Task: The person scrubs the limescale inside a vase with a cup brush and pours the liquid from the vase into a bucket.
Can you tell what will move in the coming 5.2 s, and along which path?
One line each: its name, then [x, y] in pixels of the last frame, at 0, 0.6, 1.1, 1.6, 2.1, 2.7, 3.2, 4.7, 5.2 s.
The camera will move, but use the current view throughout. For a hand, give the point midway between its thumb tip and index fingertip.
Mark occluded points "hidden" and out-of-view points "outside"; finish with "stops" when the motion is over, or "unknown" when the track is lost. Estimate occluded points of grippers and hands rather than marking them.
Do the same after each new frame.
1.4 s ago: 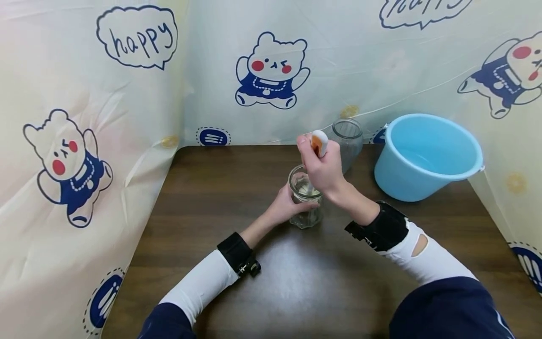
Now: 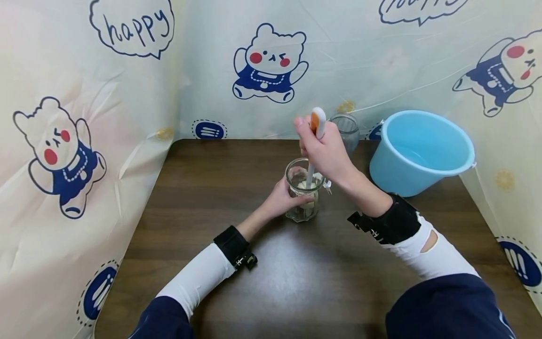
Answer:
right hand: [291, 136] [295, 134] [295, 135] [293, 141] [301, 142] [306, 139] [304, 141] [305, 137] [284, 137]

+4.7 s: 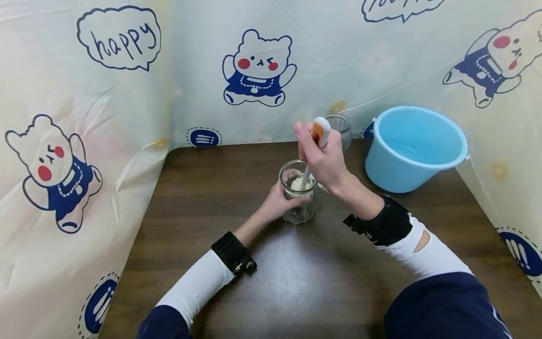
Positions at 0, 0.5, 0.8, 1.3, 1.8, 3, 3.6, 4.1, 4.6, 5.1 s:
white and orange cup brush: [309, 165] [299, 164] [301, 164] [306, 171] [307, 178] [303, 178] [301, 175] [303, 173] [307, 162] [309, 159]
right hand: [290, 140] [271, 141] [277, 140] [289, 142] [294, 154] [281, 156] [290, 151] [290, 151] [297, 136] [295, 135]

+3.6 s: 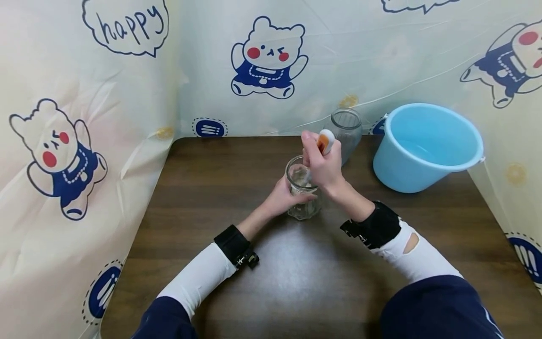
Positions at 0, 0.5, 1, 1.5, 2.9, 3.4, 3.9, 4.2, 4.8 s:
white and orange cup brush: [311, 172] [314, 171] [322, 160] [324, 155] [318, 161] [317, 159] [313, 152] [306, 149] [344, 125]
right hand: [300, 147] [300, 147] [309, 132] [307, 130] [304, 139] [310, 134] [299, 132] [292, 123] [364, 67]

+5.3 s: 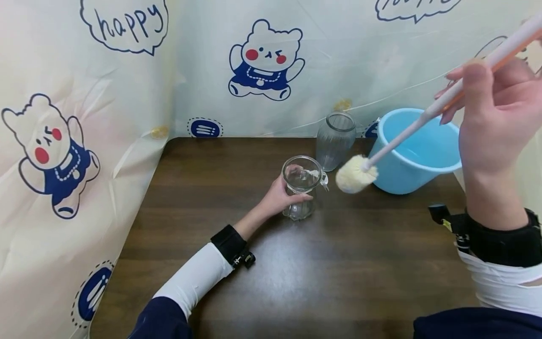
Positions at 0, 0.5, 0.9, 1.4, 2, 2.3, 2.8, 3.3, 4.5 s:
white and orange cup brush: [429, 114] [380, 182] [378, 207] [387, 231] [391, 237] [392, 237] [394, 239] stops
left hand: [298, 183] [298, 183] [298, 182] [297, 183] [298, 183] [298, 184] [297, 184] [294, 180] [248, 185]
right hand: [460, 56] [362, 140] [352, 172] [350, 196] [353, 202] [355, 203] [352, 198] [318, 186] [291, 183]

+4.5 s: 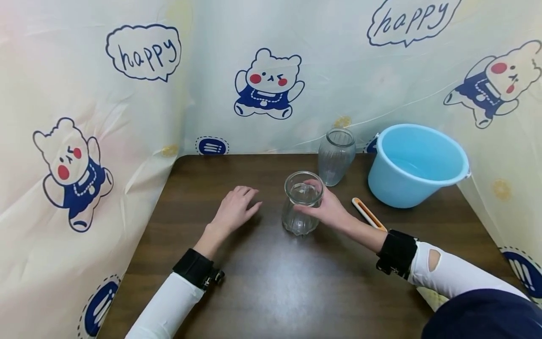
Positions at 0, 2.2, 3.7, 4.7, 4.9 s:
clear glass vase with white ribbon: [302, 204] [511, 123] [477, 126] [430, 158] [412, 168]
right hand: [293, 195] [506, 105] [436, 146] [425, 146] [402, 161]

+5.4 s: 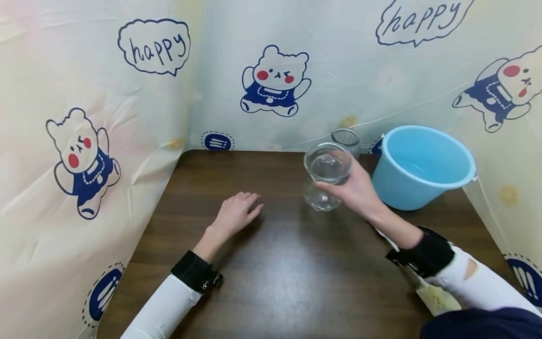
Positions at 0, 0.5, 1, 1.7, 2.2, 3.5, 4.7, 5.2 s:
clear glass vase with white ribbon: [326, 179] [292, 159] [290, 155] stops
left hand: [253, 203] [252, 202] [254, 202] [260, 202] [258, 203] [262, 201] [320, 153] [335, 144]
right hand: [317, 169] [284, 148] [282, 141] [286, 146] [299, 167] [328, 194] [333, 202] [341, 209]

